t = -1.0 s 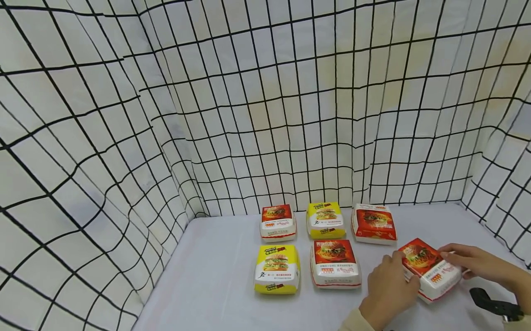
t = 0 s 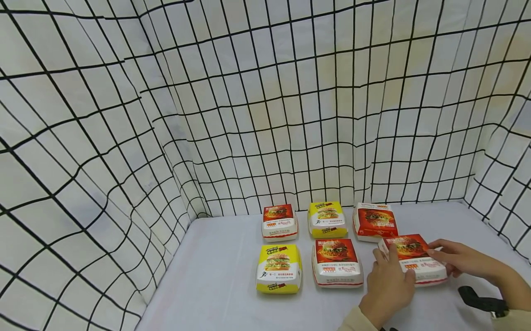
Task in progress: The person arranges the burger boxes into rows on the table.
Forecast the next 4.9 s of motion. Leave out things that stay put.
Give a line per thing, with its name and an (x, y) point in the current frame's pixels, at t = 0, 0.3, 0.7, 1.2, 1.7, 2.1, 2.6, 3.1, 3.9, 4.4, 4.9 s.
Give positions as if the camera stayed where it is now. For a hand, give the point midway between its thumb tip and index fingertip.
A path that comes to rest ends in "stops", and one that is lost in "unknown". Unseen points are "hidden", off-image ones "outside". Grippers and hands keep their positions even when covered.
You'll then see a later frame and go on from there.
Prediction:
left hand: (394, 257) (392, 254) (391, 254) (392, 256) (391, 258) (391, 257) (379, 233) (358, 198) (358, 221) (358, 228) (362, 221)
right hand: (416, 249) (414, 247) (414, 247) (414, 249) (414, 250) (416, 249) (422, 234) (401, 221) (375, 210) stops

